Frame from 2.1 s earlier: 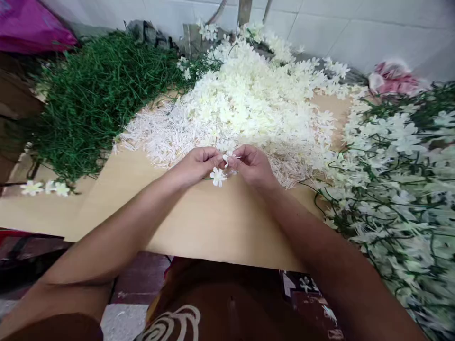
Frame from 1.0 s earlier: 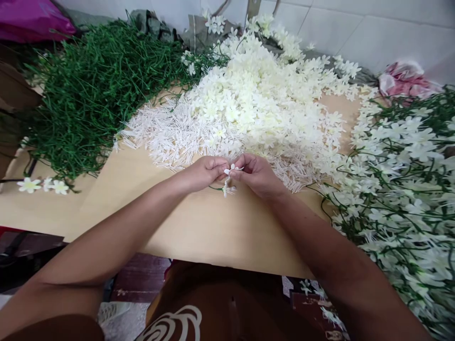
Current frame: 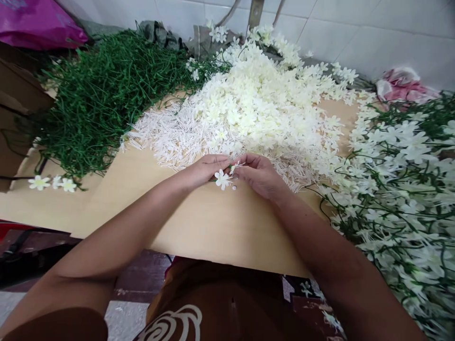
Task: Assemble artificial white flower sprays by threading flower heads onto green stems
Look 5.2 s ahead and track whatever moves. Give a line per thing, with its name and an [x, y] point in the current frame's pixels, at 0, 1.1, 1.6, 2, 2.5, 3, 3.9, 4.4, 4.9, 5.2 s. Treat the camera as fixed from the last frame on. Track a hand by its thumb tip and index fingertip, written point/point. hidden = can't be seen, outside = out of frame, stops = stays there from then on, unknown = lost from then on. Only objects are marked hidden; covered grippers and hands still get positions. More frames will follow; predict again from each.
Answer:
green stem with white flowers: [226, 175] [229, 179] [239, 175] hidden hidden hidden hidden hidden hidden hidden
forked green stem: hidden hidden hidden hidden hidden hidden [242, 168] [211, 167] [219, 176] [217, 176]
left hand: [243, 161]/[226, 173] [240, 160]/[220, 172] [235, 149]/[230, 169] [229, 155]/[231, 170] [230, 165]/[231, 175] [229, 168]/[231, 177] [234, 157]/[235, 165] [230, 163]/[224, 175] [234, 166]/[234, 172] [230, 164]/[225, 174]
right hand: [233, 170]/[235, 167] [229, 170]/[236, 168] [243, 166]/[252, 161] unknown

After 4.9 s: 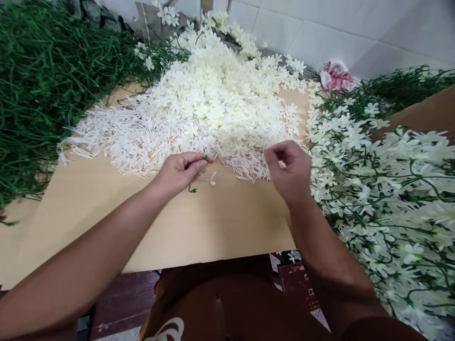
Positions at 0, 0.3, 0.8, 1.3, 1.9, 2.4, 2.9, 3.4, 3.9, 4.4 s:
forked green stem: [195, 176] [192, 176] [193, 187] [193, 188] [193, 182] stops
white flower head: hidden hidden hidden hidden [206, 144] [216, 148] [216, 152] [215, 153] [219, 149] [218, 151]
thin white plastic stamen: [213, 176] [213, 176] [211, 178] [217, 157] [233, 143] [227, 145] [223, 151] stops
left hand: [210, 163]/[210, 169] [205, 161]/[202, 173] [205, 163]/[208, 162] [207, 166]/[210, 168] [203, 142]/[203, 143] [215, 146]/[211, 143] [217, 151]/[219, 145] [217, 150]/[218, 143] [218, 148]/[221, 140] [216, 149]/[217, 141]
right hand: [268, 151]/[270, 156] [214, 166]/[212, 171] [219, 173]/[216, 178] [215, 159]/[223, 159] [228, 148]/[230, 144] [224, 149]/[228, 148] [223, 153]/[224, 157] [219, 155]/[222, 156] [221, 154]/[225, 157] [222, 153]/[226, 155]

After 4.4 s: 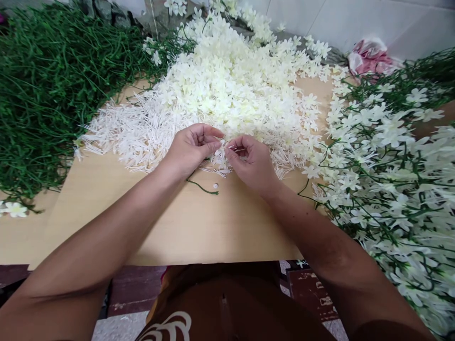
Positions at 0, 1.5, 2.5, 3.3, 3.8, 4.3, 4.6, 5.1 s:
forked green stem: [194, 183] [194, 183] [192, 169] [184, 178] [190, 180] [188, 182] [183, 183] [187, 185]
white flower head: [222, 148] [225, 150] [227, 160] [211, 191] [223, 157] [219, 158] [219, 159] [221, 165]
left hand: [220, 146]/[221, 137] [227, 148]/[222, 143] [202, 150]/[202, 151] [207, 158]/[203, 162] [214, 161]/[210, 165] [216, 160]/[213, 167] stops
right hand: [226, 150]/[230, 153] [222, 152]/[230, 144] [222, 163]/[227, 160] [211, 198]/[214, 194] [221, 157]/[227, 157] [216, 161]/[224, 162] [215, 165]/[225, 163] [213, 168]/[226, 166]

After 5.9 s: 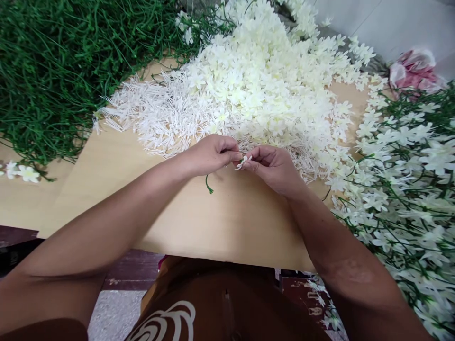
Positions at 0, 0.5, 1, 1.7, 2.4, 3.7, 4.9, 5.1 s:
forked green stem: [208, 176] [211, 175] [210, 173] [206, 182] [162, 175] [168, 176] stops
white flower head: [243, 162] [241, 161] [240, 160] [243, 162] [206, 165] stops
left hand: [240, 158]/[235, 165] [244, 160]/[238, 165] [247, 159]/[237, 165] [249, 160]/[236, 171] [200, 153]/[197, 159] [218, 129]/[220, 131] [223, 121]/[223, 120] [224, 125]/[223, 124]
right hand: [239, 168]/[245, 165] [239, 166]/[248, 164] [236, 165]/[247, 162] [240, 165]/[250, 163] [226, 131]/[217, 135] [232, 134]/[229, 138] [232, 128]/[232, 131] [227, 129]/[231, 130]

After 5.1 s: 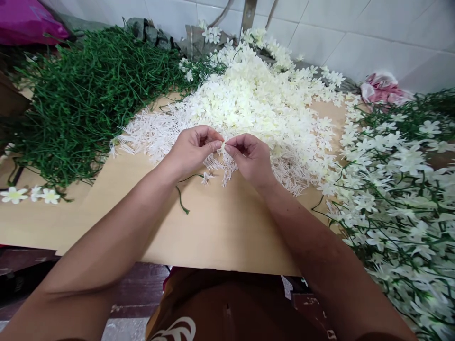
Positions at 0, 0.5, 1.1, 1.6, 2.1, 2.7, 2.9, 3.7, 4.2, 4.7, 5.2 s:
forked green stem: [178, 189] [178, 189] [188, 181] [204, 174] [199, 178] [193, 182] [190, 183] [186, 181] [193, 180] [191, 184] [194, 185]
white flower head: [205, 178] [205, 178] [206, 171] [214, 190] [210, 194] [203, 195] [197, 194] [192, 195] [204, 185] [203, 195] [207, 198]
white flower head: [223, 148] [222, 149] [218, 159] [226, 150] [226, 156] [222, 159] [221, 160] [218, 164] [227, 156] [225, 160] [225, 160]
left hand: [222, 144]/[222, 143] [221, 143]/[219, 149] [191, 194]/[192, 199] [224, 152]/[218, 152] [222, 156]/[214, 157] [221, 158]/[215, 160] [222, 161]/[214, 162] [225, 163]/[214, 163] [227, 153]/[219, 163] [229, 155]/[219, 170] [230, 157]/[219, 171]
right hand: [225, 147]/[229, 148] [222, 147]/[228, 148] [210, 162]/[219, 163] [228, 150]/[231, 152] [225, 155]/[231, 157] [216, 160]/[228, 159] [214, 161]/[227, 161] [211, 168]/[226, 166] [225, 158]/[231, 157] [224, 162]/[229, 158] [225, 163]/[228, 160]

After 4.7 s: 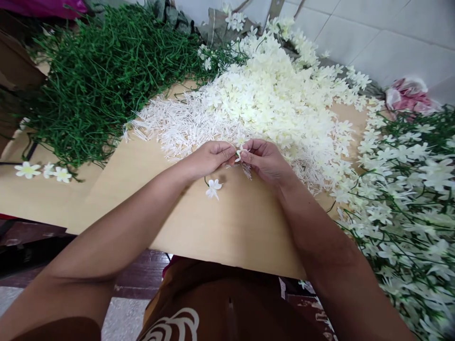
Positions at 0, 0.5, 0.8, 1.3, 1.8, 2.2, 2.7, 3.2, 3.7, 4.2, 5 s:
forked green stem: [206, 176] [210, 178] [216, 178] [211, 179] hidden hidden hidden hidden hidden hidden hidden
white flower head: [213, 189] [218, 192] [232, 191] [220, 194] hidden hidden hidden hidden hidden hidden hidden
white flower head: hidden hidden hidden hidden hidden [234, 141] [233, 140] [225, 139] [233, 144] [235, 154] [230, 145]
left hand: [246, 150]/[232, 165] [248, 152]/[233, 165] [239, 155]/[228, 165] [249, 147]/[234, 163] [232, 145]/[233, 155] [226, 145]/[229, 149] [232, 142]/[227, 146] [223, 140]/[217, 143] [230, 146]/[225, 150] [232, 149]/[229, 154] [231, 145]/[227, 145]
right hand: [240, 157]/[243, 153] [241, 158]/[242, 155] [233, 161]/[242, 158] [237, 155]/[246, 151] outside [242, 142]/[240, 139] [236, 137]/[236, 138] [233, 164]/[230, 169] [239, 147]/[240, 150] [237, 148]/[236, 152] [234, 143]/[236, 141]

